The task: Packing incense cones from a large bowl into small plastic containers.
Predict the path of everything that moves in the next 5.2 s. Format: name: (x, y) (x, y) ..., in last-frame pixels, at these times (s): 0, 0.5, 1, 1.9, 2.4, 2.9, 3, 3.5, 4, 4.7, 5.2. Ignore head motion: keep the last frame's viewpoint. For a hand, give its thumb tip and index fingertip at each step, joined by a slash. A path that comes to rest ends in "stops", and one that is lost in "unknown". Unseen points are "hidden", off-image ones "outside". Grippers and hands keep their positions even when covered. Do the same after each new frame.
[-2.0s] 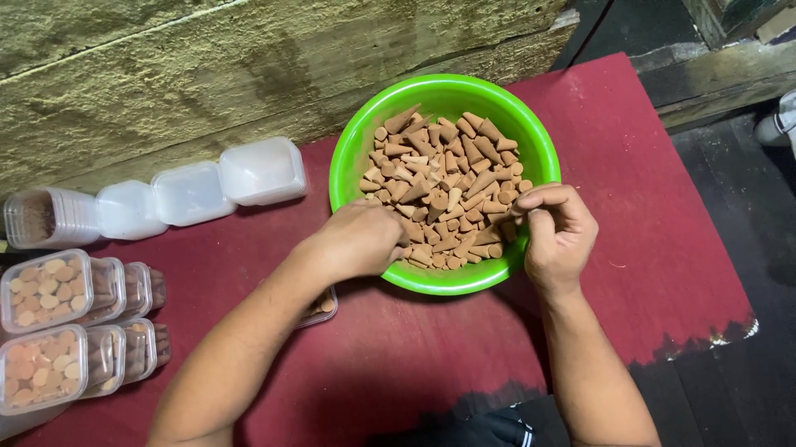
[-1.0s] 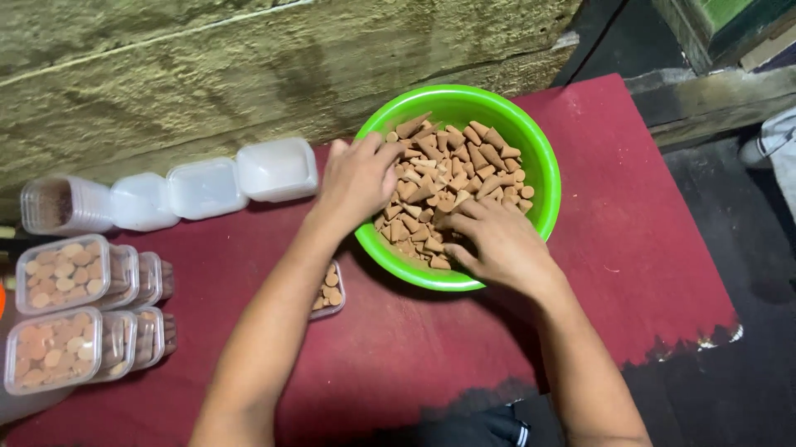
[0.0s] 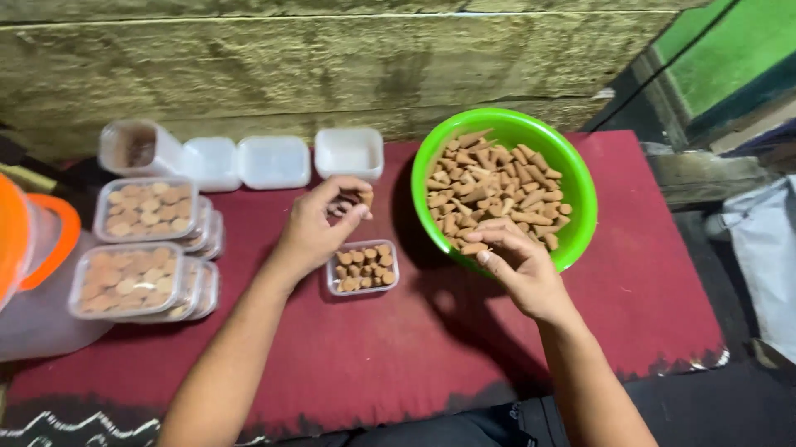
brown incense cone: (364, 199) (343, 257) hidden hidden hidden hidden hidden hidden hidden hidden hidden
brown incense cone: (474, 248) (381, 263) hidden hidden hidden hidden hidden hidden hidden hidden hidden
brown incense cone: hidden hidden hidden hidden hidden hidden hidden (427, 165) (343, 254) (334, 271) hidden
brown incense cone: hidden hidden hidden hidden hidden hidden hidden (583, 176) (504, 203) (348, 261) hidden
left hand: (363, 209)/(371, 184) (343, 268)/(346, 254) (355, 277)/(354, 271) (338, 259)/(310, 282) (472, 208)/(467, 203) (492, 179)/(489, 169) (499, 181)/(499, 170) (426, 175)/(441, 156) (340, 264)/(347, 248) (335, 281)/(334, 272) (332, 280)/(330, 277)
right hand: (481, 253)/(469, 237) (373, 274)/(372, 263) (370, 279)/(371, 274) (434, 275)/(456, 289) (519, 211)/(511, 190) (524, 195)/(533, 191) (540, 189)/(548, 186) (584, 174)/(583, 164) (511, 203)/(507, 190) (348, 266)/(345, 256) (342, 270)/(342, 268)

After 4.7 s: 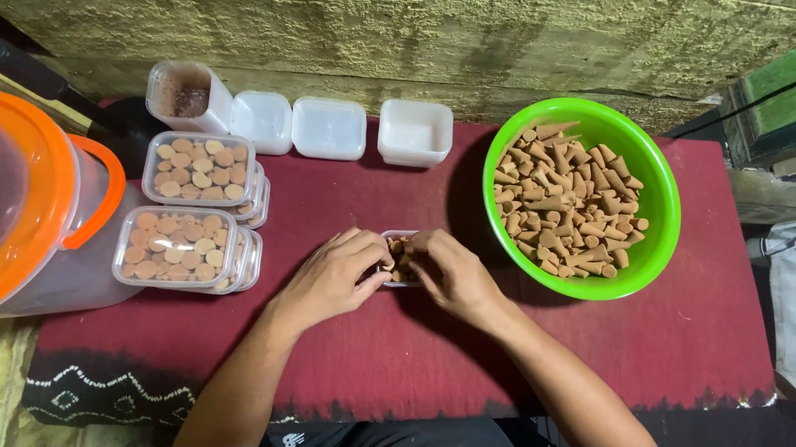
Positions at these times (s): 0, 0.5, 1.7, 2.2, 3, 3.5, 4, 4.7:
light tan incense cone: hidden hidden hidden hidden (537, 177) (459, 216) hidden hidden
brown incense cone: hidden hidden hidden hidden hidden (584, 216) (432, 253) hidden
left hand: (387, 276)/(386, 266) (384, 275)/(382, 271) (383, 261)/(359, 271) (451, 261)/(458, 263) (536, 182)/(533, 172) (460, 229)/(464, 207) (412, 262)/(410, 257) (414, 266)/(406, 262)
right hand: (405, 263)/(404, 253) (396, 266)/(398, 264) (445, 273)/(446, 272) (624, 241)/(623, 226) (570, 199)/(579, 199) (580, 215)/(583, 204) (438, 257)/(437, 251) (424, 258)/(429, 255)

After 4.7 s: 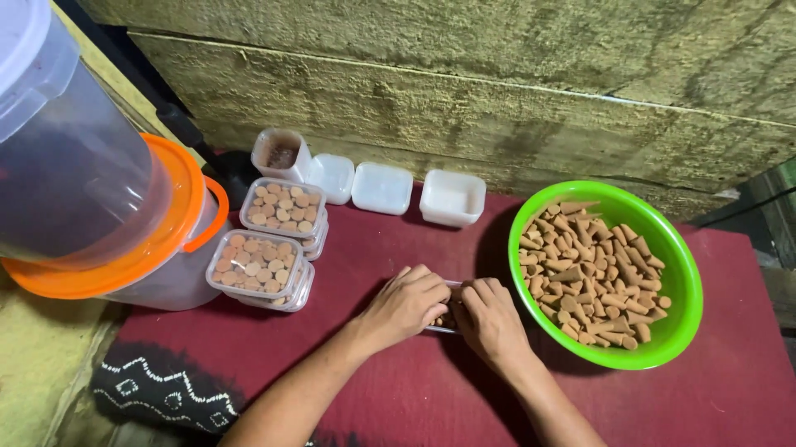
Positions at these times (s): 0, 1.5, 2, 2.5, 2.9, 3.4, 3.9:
left hand: (446, 308)/(439, 304) (441, 305)/(437, 303) (435, 303)/(435, 303) (437, 303)/(439, 307) (534, 263)/(525, 255) (548, 244)/(545, 239) (555, 253)/(558, 243)
right hand: (455, 305)/(460, 302) (476, 299)/(462, 303) (471, 293)/(459, 301) (487, 326)/(491, 327) (642, 312)/(638, 305) (655, 312)/(647, 310) (619, 301)/(614, 293)

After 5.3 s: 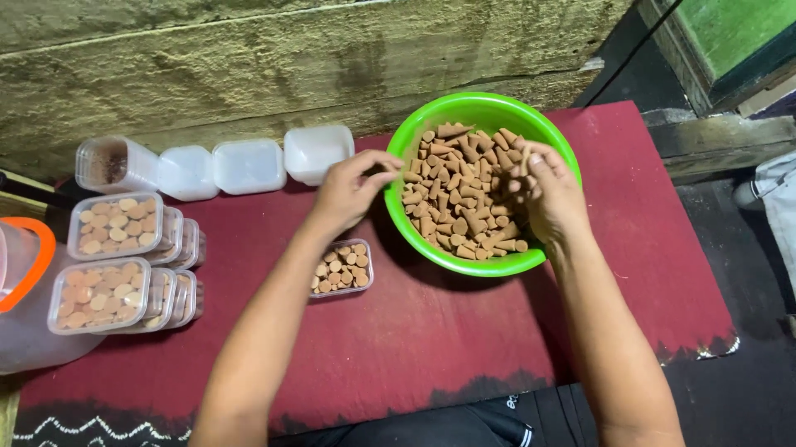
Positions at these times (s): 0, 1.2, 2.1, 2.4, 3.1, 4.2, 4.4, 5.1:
small clear plastic container of cones: (338, 268) (338, 268) (338, 268) (338, 268) (338, 268) (319, 267) (316, 268) (355, 259)
brown incense cone: (409, 176) (290, 255) (296, 257) hidden hidden hidden hidden hidden
brown incense cone: (524, 160) (344, 262) (327, 255) (326, 255) hidden hidden hidden hidden
left hand: (395, 176)/(401, 166) (295, 262)/(293, 251) (292, 261)/(291, 256) (294, 264)/(294, 259) (289, 258)/(285, 251) (303, 262)/(314, 248) (301, 259)/(311, 247) (370, 208)/(370, 208)
right hand: (533, 155)/(522, 142) (345, 274)/(342, 265) (335, 264)/(332, 259) (329, 258)/(326, 257) (340, 259)/(340, 254) (336, 258)/(328, 236) (332, 258)/(330, 234) (494, 216)/(489, 207)

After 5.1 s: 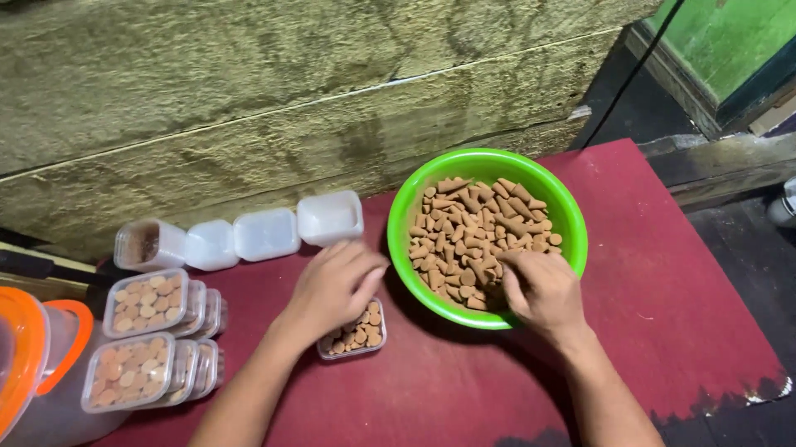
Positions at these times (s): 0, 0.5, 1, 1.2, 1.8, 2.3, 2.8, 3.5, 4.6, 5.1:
brown incense cone: hidden hidden hidden hidden hidden hidden hidden (500, 261) (330, 340) (343, 344)
left hand: (380, 270)/(381, 270) (434, 249)/(423, 238) (434, 252)/(436, 243) (438, 254)/(441, 239) (456, 258)/(462, 247) (504, 276)/(481, 267) (481, 291)/(477, 289) (445, 266)/(449, 259) (342, 360)/(347, 336) (340, 354)/(346, 332)
right hand: (503, 268)/(497, 259) (512, 266)/(503, 260) (517, 265)/(505, 260) (517, 264)/(507, 261) (516, 264)/(507, 262) (525, 260)/(513, 257) (529, 258)/(516, 255) (509, 264)/(505, 250) (350, 345)/(343, 340) (363, 342)/(357, 351)

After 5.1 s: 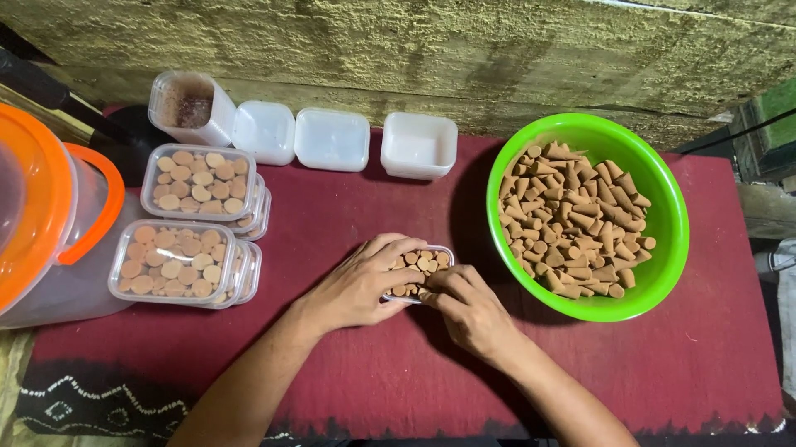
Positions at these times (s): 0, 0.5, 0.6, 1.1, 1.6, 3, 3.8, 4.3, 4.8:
light tan incense cone: hidden hidden hidden hidden hidden hidden (526, 221) (474, 266) (445, 263)
left hand: (408, 300)/(423, 280) (403, 320)/(424, 256) (401, 309)/(413, 248) (393, 262)/(409, 243) (381, 238)/(396, 230) (505, 222)/(510, 230) (519, 213)/(522, 195) (473, 275)/(463, 265) (435, 276)/(448, 246)
right hand: (436, 295)/(425, 302) (451, 302)/(431, 295) (453, 298)/(434, 290) (545, 293)/(529, 281) (669, 254)/(661, 244) (667, 248)/(653, 242) (655, 254)/(644, 248) (471, 278)/(467, 252) (450, 283)/(445, 274)

